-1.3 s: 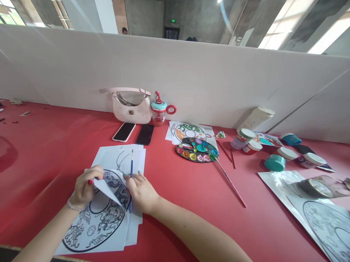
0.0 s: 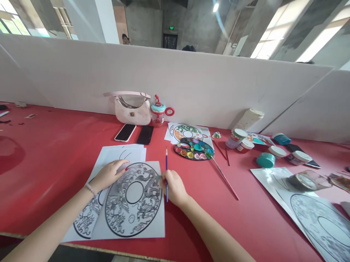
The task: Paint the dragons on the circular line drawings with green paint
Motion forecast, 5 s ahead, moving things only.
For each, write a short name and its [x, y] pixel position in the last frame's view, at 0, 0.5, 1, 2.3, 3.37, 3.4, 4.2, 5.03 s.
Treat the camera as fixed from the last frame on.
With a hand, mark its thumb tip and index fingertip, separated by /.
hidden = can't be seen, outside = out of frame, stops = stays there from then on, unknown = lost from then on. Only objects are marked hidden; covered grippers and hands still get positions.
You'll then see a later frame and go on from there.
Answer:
blue paintbrush: [167, 175] [194, 174] [223, 167] [222, 165] [226, 163] [226, 164] [223, 164] [222, 163]
sheet with circular dragon line drawing: [135, 193] [160, 194] [168, 194] [185, 188] stops
left hand: [127, 168]/[129, 163] [148, 163]/[152, 161] [159, 167]/[168, 168] [162, 182]/[169, 183] stops
right hand: [163, 178]/[161, 182] [187, 175]/[190, 181] [221, 162]/[217, 160] [215, 161]/[213, 161] [219, 161]/[219, 162] stops

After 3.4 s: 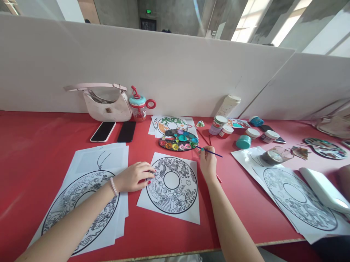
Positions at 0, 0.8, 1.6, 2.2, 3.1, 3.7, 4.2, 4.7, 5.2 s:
blue paintbrush: [209, 151] [207, 151] [206, 151] [207, 151] [214, 154] [207, 163] [191, 171] [188, 173] [188, 173]
left hand: [148, 180]/[155, 179] [148, 180]/[155, 179] [148, 180]/[155, 179] [148, 180]/[157, 174] [149, 178]/[156, 168] stops
right hand: [203, 149]/[203, 150] [202, 149]/[202, 149] [202, 150]/[202, 150] [202, 150]/[201, 150] [205, 150]/[205, 150] [195, 159]/[199, 159] [181, 174]/[183, 170] [181, 176]/[180, 174] [181, 176]/[181, 173]

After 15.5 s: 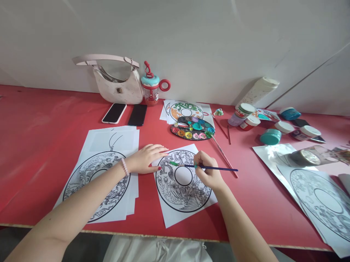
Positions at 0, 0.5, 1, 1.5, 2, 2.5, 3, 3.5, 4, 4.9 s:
blue paintbrush: [208, 167] [207, 167] [201, 169] [200, 168] [202, 168] [201, 167] [199, 168] [202, 168] [198, 169] [196, 169]
right hand: [198, 169]/[200, 167] [198, 169]/[199, 167] [193, 169]/[193, 168] [192, 169]/[192, 168] [192, 168]/[194, 168] [192, 168]/[193, 168] [192, 168]/[194, 168] [194, 169]/[196, 169] [189, 168]/[189, 169] [189, 168]/[190, 169]

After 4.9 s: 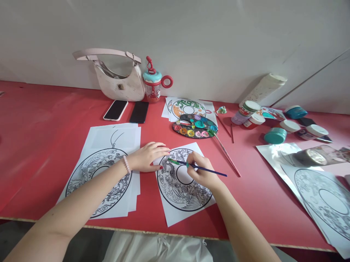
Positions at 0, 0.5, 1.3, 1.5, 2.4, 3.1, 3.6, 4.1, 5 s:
blue paintbrush: [199, 167] [198, 168] [198, 168] [196, 168] [193, 170] [195, 170] [228, 150] [224, 145] [222, 154]
right hand: [191, 166]/[192, 167] [190, 167]/[192, 167] [189, 167]/[191, 167] [189, 167]/[189, 168] [187, 169]/[187, 169] [187, 170]/[187, 170] [217, 144]/[219, 144] [219, 142]/[220, 143] [206, 152]/[210, 152]

